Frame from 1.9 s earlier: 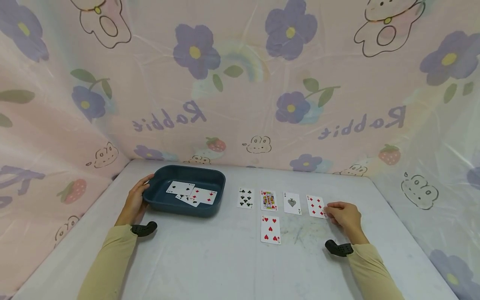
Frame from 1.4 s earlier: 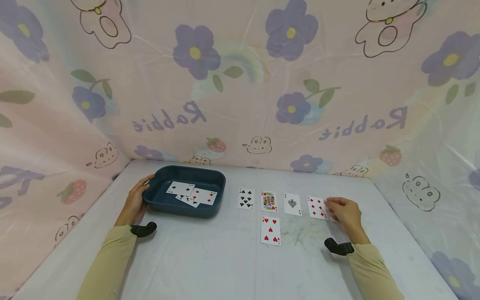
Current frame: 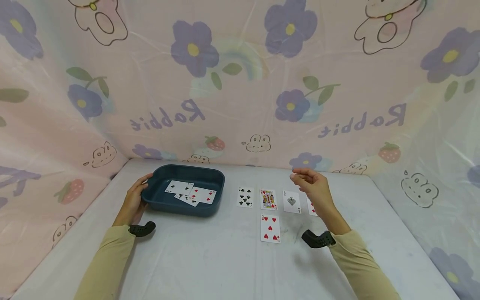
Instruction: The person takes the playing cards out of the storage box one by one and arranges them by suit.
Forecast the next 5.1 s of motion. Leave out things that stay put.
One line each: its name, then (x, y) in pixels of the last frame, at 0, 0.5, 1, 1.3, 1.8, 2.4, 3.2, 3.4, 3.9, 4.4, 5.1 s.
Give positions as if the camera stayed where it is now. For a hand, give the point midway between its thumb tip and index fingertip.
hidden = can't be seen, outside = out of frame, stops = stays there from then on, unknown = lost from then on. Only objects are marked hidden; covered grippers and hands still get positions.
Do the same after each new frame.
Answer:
right hand: (295, 174) (272, 178) (248, 182) (240, 183) (224, 187) (208, 187) (199, 193) stops

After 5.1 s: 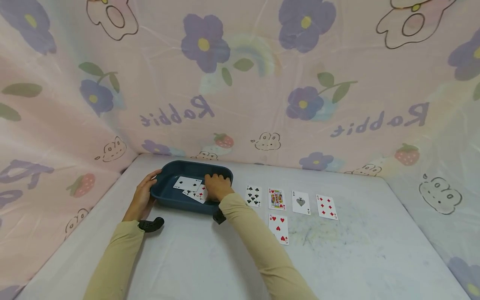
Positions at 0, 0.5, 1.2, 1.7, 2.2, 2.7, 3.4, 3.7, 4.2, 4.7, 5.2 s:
four of diamonds card: (204, 193) (203, 192) (203, 192) (205, 189) (205, 186) (204, 184) (207, 179) (211, 178) (217, 177) (227, 176) (241, 175)
right hand: (208, 192) (208, 192) (206, 190) (209, 184) (207, 182) (207, 179) (213, 175) (218, 174) (226, 173) (236, 173) (251, 174)

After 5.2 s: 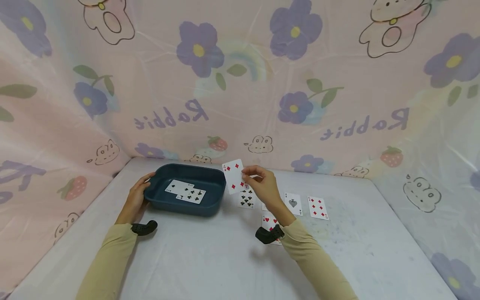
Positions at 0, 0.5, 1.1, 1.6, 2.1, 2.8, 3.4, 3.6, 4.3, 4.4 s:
four of diamonds card: (235, 176) (251, 178) (278, 188) (300, 201) (315, 211) (326, 228) (327, 235) stops
right hand: (244, 175) (262, 178) (289, 187) (310, 200) (326, 211) (336, 227) (339, 235) stops

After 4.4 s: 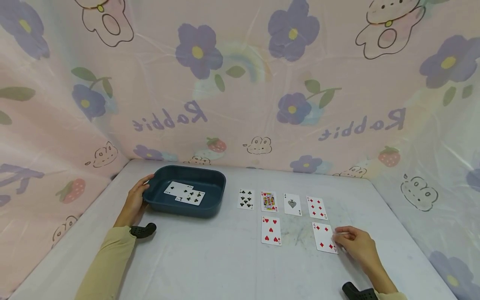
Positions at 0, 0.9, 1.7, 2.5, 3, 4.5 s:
right hand: (339, 235) (328, 214) (290, 196) (244, 184) (221, 184) (188, 190)

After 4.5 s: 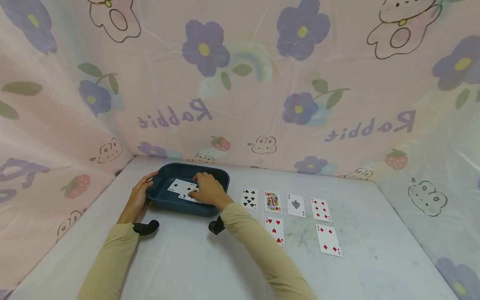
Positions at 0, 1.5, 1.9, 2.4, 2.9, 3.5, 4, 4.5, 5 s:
eight of clubs card: (187, 196) (191, 194) (193, 190) (195, 186) (197, 183) (204, 180) (213, 178) (223, 176) (233, 178)
right hand: (192, 188) (197, 194) (195, 191) (198, 189) (201, 187) (208, 186) (216, 184) (226, 183) (236, 185)

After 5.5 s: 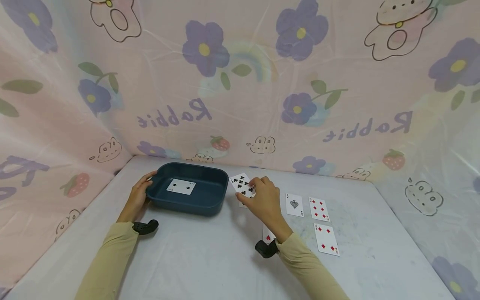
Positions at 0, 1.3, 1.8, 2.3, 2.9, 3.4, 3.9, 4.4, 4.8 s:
eight of clubs card: (243, 185) (250, 218) (251, 219) (250, 219) (247, 227) stops
right hand: (245, 192) (252, 225) (251, 227) (251, 228) (257, 228) (255, 230) (256, 228) (249, 217) (241, 206)

